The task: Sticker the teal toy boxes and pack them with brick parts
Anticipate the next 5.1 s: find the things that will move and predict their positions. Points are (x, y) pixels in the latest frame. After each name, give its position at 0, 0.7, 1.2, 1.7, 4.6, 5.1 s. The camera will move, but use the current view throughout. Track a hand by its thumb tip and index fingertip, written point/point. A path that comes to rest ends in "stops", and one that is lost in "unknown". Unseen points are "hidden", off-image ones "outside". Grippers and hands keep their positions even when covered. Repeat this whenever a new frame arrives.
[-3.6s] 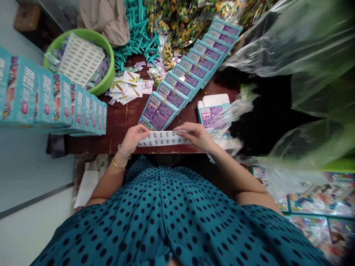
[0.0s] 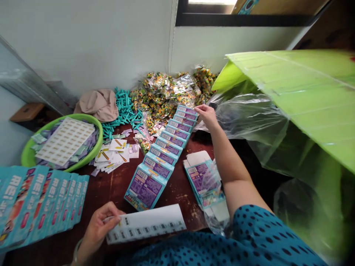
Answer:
white sticker sheet strip: (146, 224) (180, 221) (178, 228) (170, 227) (78, 140) (78, 140)
batch of teal toy boxes: (165, 151) (165, 151) (165, 151) (165, 151) (168, 146) (175, 138)
left hand: (121, 217)/(117, 221) (152, 207)/(154, 205) (158, 205)/(161, 197) (141, 205)/(141, 183) (157, 187)/(153, 189) (170, 172)/(165, 177)
right hand: (193, 108)/(195, 110) (167, 195)/(155, 190) (159, 199)/(161, 194) (186, 113)/(187, 116) (189, 109)/(186, 119) (191, 104)/(189, 110)

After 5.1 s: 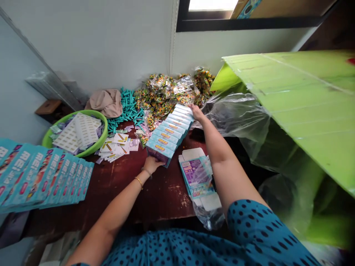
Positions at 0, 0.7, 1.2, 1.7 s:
batch of teal toy boxes: (171, 133) (173, 132) (170, 132) (151, 159)
left hand: (165, 164)/(160, 168) (167, 163)/(164, 167) (167, 162)/(163, 167) (118, 159)/(132, 160)
right hand: (187, 102)/(186, 108) (170, 129)/(182, 112) (187, 101)/(191, 105) (178, 126)/(183, 125)

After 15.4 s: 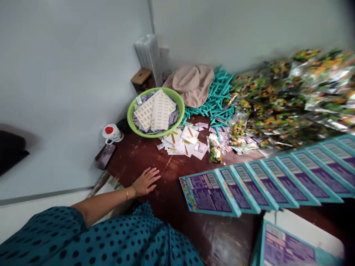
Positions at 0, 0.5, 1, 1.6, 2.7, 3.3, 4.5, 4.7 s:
white sticker sheet strip: (160, 113) (159, 108) (161, 105) (169, 202) (188, 205) (185, 219) (188, 233) (185, 234)
left hand: (153, 186)/(159, 179) (155, 123)/(148, 122) (153, 122)/(150, 119) (140, 219)/(143, 214) (174, 214)/(172, 212) (177, 220)/(177, 215) (180, 216)/(167, 210) (177, 207)/(166, 205)

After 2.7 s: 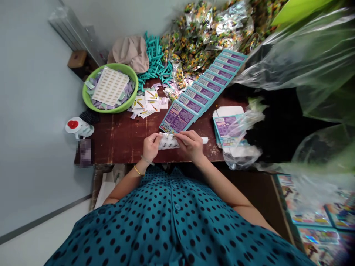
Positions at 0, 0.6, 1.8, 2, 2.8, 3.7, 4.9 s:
white sticker sheet strip: (175, 141) (176, 147) (182, 155) (181, 158) (170, 144) (173, 149) (163, 150)
left hand: (163, 134)/(163, 140) (166, 134)/(167, 138) (168, 133)/(160, 142) (164, 132)/(158, 141) (147, 134)/(147, 138) (151, 138)/(151, 141) (161, 133)/(163, 128)
right hand: (176, 139)/(173, 137) (175, 137)/(177, 122) (180, 117)/(188, 95) (185, 105)/(190, 85) (197, 111)/(206, 95) (207, 85)/(209, 89) (199, 90)/(201, 91)

